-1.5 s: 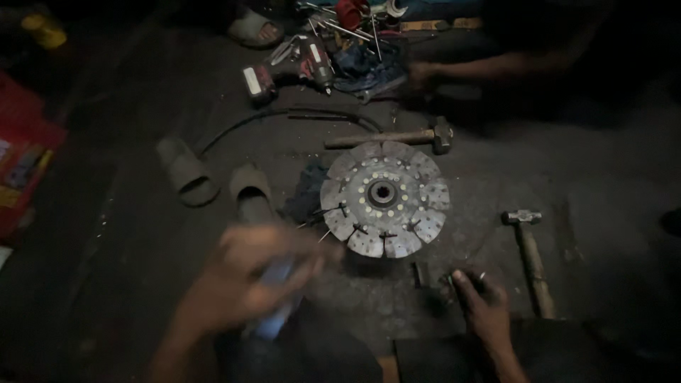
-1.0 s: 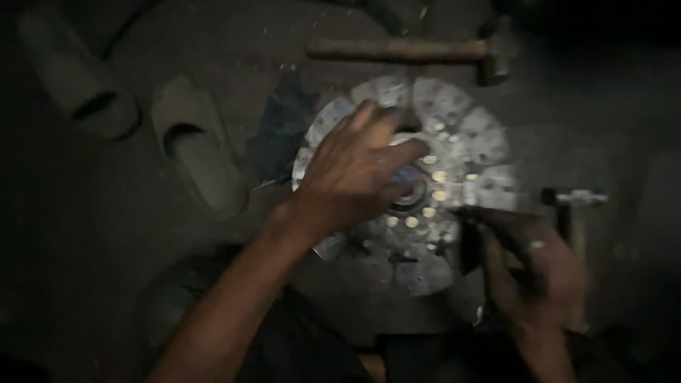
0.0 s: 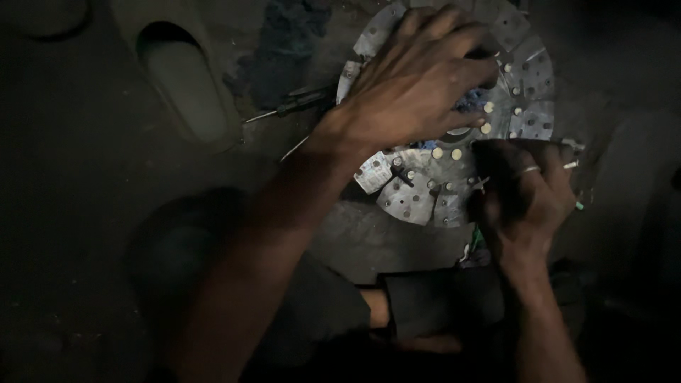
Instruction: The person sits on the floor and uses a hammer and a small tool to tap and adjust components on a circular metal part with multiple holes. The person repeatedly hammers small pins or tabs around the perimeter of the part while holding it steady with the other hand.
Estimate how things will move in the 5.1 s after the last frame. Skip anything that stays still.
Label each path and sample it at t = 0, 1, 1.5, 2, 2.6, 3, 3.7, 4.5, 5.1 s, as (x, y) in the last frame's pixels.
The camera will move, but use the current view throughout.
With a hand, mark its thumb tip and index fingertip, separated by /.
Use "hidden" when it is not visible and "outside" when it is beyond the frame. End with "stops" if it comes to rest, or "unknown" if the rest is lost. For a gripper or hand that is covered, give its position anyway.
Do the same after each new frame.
round metal clutch disc: (451, 115) (443, 112) (447, 112) (448, 120) (448, 116) (451, 113) (438, 112) (464, 138) (452, 116)
blue-stained white rag: (466, 104) (460, 101) (464, 103) (463, 108) (463, 105) (462, 85) (318, 144) (447, 126) (450, 117)
green pen: (578, 205) (569, 206) (573, 216) (575, 214) (567, 218) (541, 262) (515, 306) (544, 269) (580, 221)
cigarette: (570, 165) (563, 163) (571, 170) (581, 161) (574, 165) (596, 177) (581, 311) (622, 227) (575, 169)
left hand: (474, 120)/(483, 76) (470, 122)/(484, 72) (470, 127)/(484, 75) (471, 130)/(481, 80) (470, 128)/(481, 79) (486, 87)/(485, 48) (340, 92)/(316, 79) (467, 119)/(481, 71) (434, 110)/(461, 88)
right hand: (496, 176)/(494, 144) (489, 173)/(486, 148) (494, 171)/(494, 151) (505, 153)/(507, 137) (497, 147)/(506, 130) (521, 165)/(534, 147) (543, 296)/(543, 286) (535, 197)/(546, 183) (495, 173)/(491, 144)

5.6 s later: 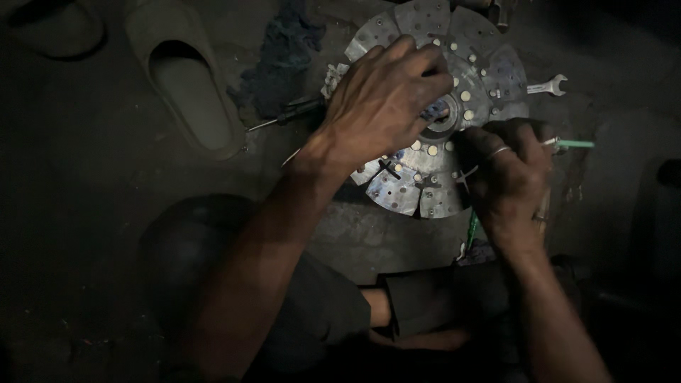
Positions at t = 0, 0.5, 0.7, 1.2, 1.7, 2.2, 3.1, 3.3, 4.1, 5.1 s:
green pen: (566, 144) (549, 109) (573, 106) (560, 116) (538, 267) (518, 266) (499, 284) stops
cigarette: (550, 141) (536, 129) (559, 122) (544, 126) (535, 222) (518, 214) (511, 225) (510, 225) (506, 224) (509, 229)
left hand: (419, 101)/(441, 83) (425, 104)/(440, 84) (426, 108)/(440, 85) (432, 112)/(437, 84) (424, 109)/(438, 83) (434, 113)/(437, 84) stops
right hand: (463, 148)/(468, 131) (456, 149)/(452, 133) (462, 148)/(462, 131) (469, 153)/(461, 131) (467, 218)/(469, 193) (446, 212)/(452, 189) (441, 206)/(447, 190) (435, 207)/(449, 192) stops

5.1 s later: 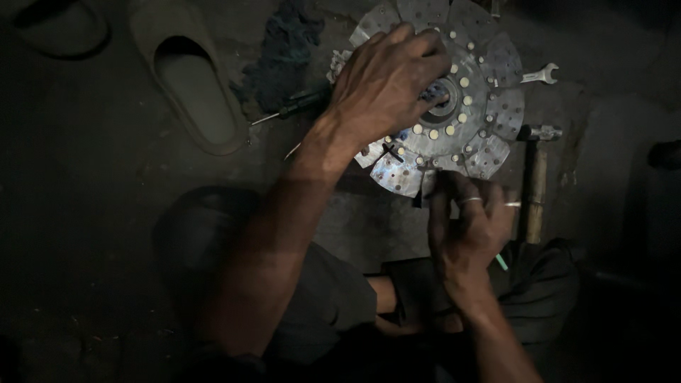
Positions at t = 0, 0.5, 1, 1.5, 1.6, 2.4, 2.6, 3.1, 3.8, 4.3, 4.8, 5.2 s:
green pen: (500, 261) (502, 259) (519, 243) (522, 236) (522, 226) (521, 250) (522, 250) (525, 240) (526, 243) (513, 246) stops
cigarette: (513, 204) (518, 200) (524, 184) (525, 179) (521, 173) (535, 192) (536, 192) (536, 179) (538, 183) (530, 181) stops
right hand: (440, 188)/(450, 169) (443, 185)/(456, 166) (452, 187)/(458, 160) (450, 181)/(456, 157) (448, 181)/(454, 155) (463, 185)/(469, 167) (465, 179)/(476, 162) (463, 178)/(473, 157) (466, 174)/(474, 158) (463, 173)/(469, 149) stops

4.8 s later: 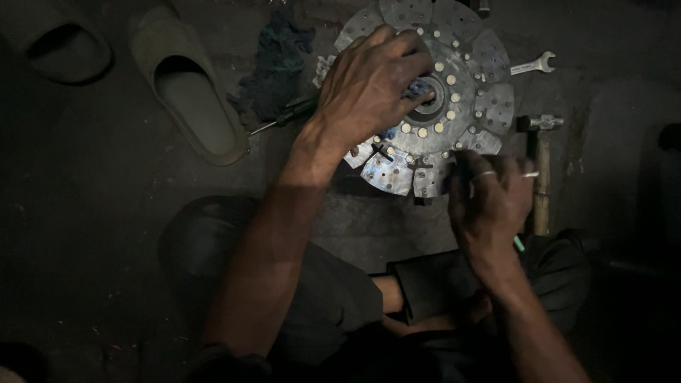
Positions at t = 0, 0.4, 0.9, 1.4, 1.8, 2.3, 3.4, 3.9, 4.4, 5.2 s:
round metal clutch disc: (425, 96) (426, 96) (425, 96) (426, 93) (424, 94) (429, 93) hidden hidden hidden (427, 73)
blue-stained white rag: (417, 89) (418, 90) (416, 90) (418, 86) (417, 89) (420, 88) hidden hidden hidden (418, 65)
green pen: (518, 244) (519, 243) (520, 240) (520, 237) (521, 236) (522, 234) hidden hidden hidden (479, 180)

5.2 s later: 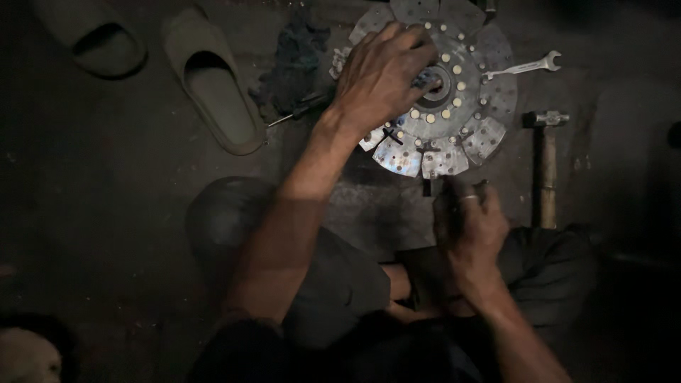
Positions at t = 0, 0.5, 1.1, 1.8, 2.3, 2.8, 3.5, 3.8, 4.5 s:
right hand: (442, 196)/(452, 175) (440, 194)/(450, 179) (439, 195)/(450, 177) (434, 197)/(446, 184) (431, 193)/(447, 184) (433, 196)/(448, 184) (459, 187)/(479, 183) (460, 189)/(473, 178) (456, 185)/(466, 170)

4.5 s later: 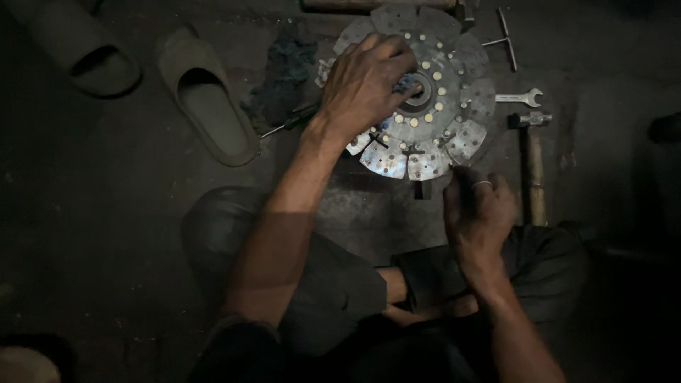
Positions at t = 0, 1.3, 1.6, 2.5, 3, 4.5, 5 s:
round metal clutch disc: (413, 93) (413, 94) (413, 93) (410, 95) (411, 97) (419, 64) (411, 63)
green pen: hidden hidden hidden hidden (518, 252) (470, 224) (504, 246)
left hand: (418, 92)/(410, 65) (420, 92)/(411, 66) (418, 95)/(409, 69) (415, 93)/(405, 68) (417, 95)/(406, 70) (406, 77)/(430, 49) (425, 60)/(416, 50)
right hand: (447, 187)/(456, 172) (446, 191)/(456, 174) (448, 185)/(453, 170) (468, 184)/(479, 175) (458, 186)/(466, 175) (477, 199)/(474, 197) (513, 206)/(507, 199)

